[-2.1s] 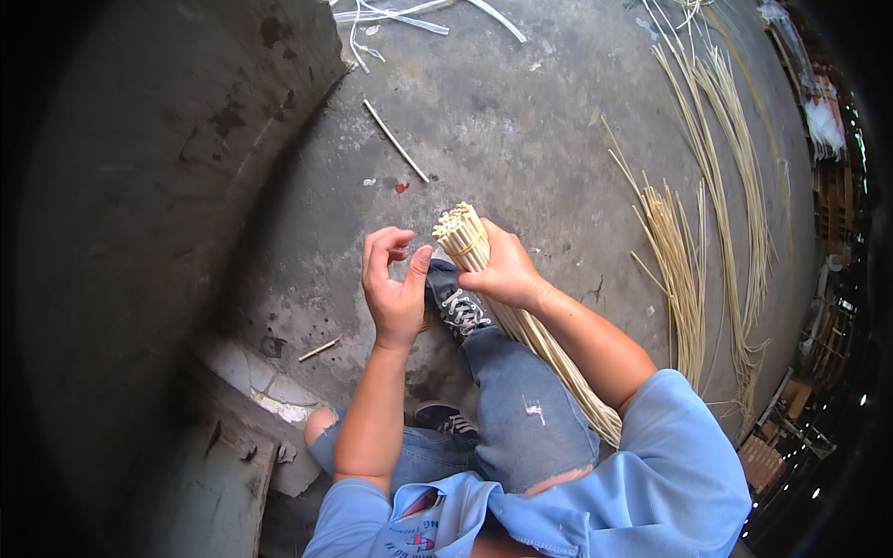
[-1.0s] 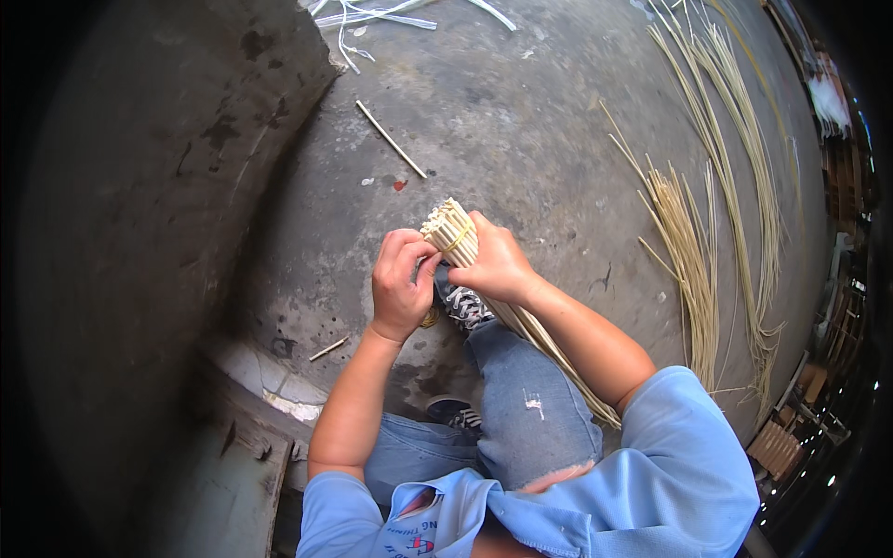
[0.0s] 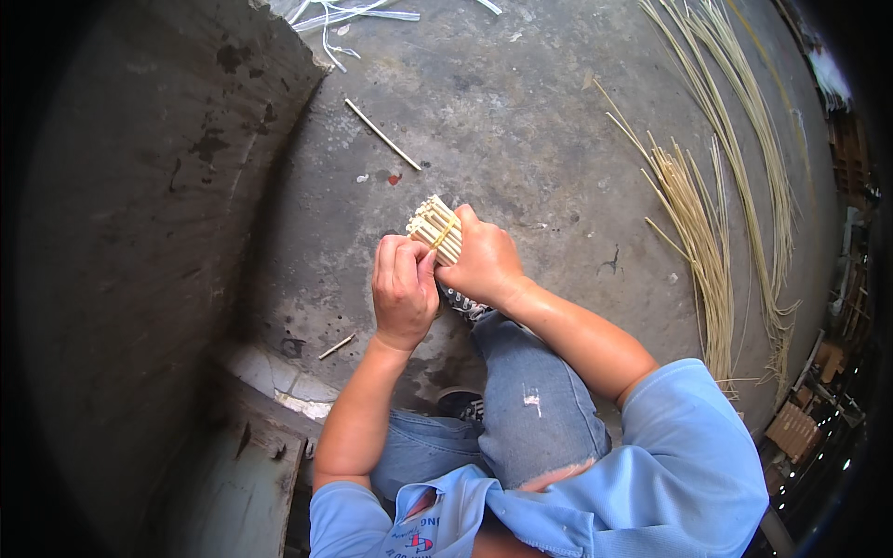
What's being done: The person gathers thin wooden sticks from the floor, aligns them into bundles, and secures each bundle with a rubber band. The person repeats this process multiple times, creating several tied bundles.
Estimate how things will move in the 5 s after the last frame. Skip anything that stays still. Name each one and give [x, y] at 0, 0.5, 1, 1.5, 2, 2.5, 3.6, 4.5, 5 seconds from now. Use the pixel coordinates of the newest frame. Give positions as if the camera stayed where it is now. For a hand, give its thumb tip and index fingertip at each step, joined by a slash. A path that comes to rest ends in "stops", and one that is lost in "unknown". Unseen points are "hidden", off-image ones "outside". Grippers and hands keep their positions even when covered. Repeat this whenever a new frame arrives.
yellow rubber band: [442, 236] [443, 230] [441, 231] [442, 232] [457, 233] [442, 232] [457, 216] [445, 252] [447, 246]
left hand: [427, 251]/[424, 252] [438, 242]/[433, 234] [429, 241]/[421, 242] [433, 255]/[431, 251] [459, 247]/[469, 226] [449, 165]/[466, 162] [494, 167]/[484, 199] [450, 337]/[470, 317] [445, 297]/[445, 308]

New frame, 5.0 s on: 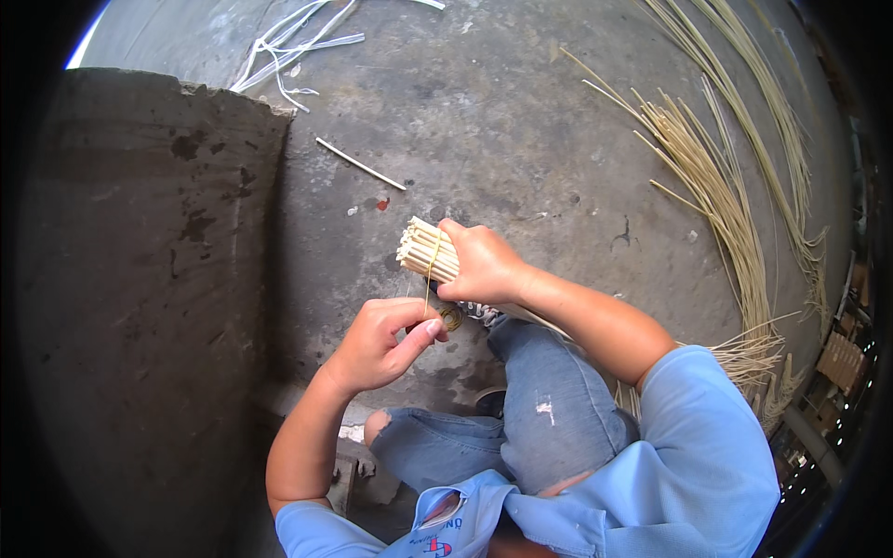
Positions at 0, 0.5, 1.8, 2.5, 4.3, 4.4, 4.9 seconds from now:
bundle of thin wooden sticks: [434, 252] [428, 252] [426, 260] [423, 263] stops
yellow rubber band: [430, 272] [427, 257] [419, 249] [413, 251] [395, 253] [394, 250] [386, 252]
left hand: [437, 324]/[442, 332] [423, 274]/[406, 281] [410, 262]/[399, 261] [398, 260]/[392, 255] [392, 260]/[378, 255] [391, 259]/[377, 255] [396, 255]/[390, 248]
right hand: [441, 285]/[441, 241] [432, 282]/[441, 241] [431, 285]/[437, 245] [430, 290]/[434, 250] [427, 294]/[432, 257] unknown

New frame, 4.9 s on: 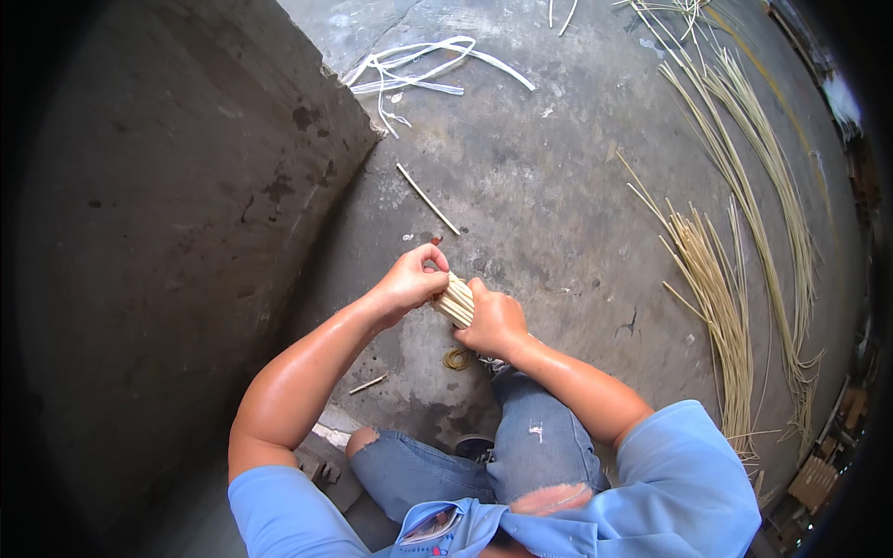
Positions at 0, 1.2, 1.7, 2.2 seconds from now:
bundle of thin wooden sticks: [458, 301] [475, 299] [475, 296] hidden
yellow rubber band: [440, 275] [406, 340] [397, 346] [388, 352]
left hand: [447, 280]/[444, 273] [401, 339]/[404, 331] [367, 356]/[368, 350] [380, 344]/[380, 335]

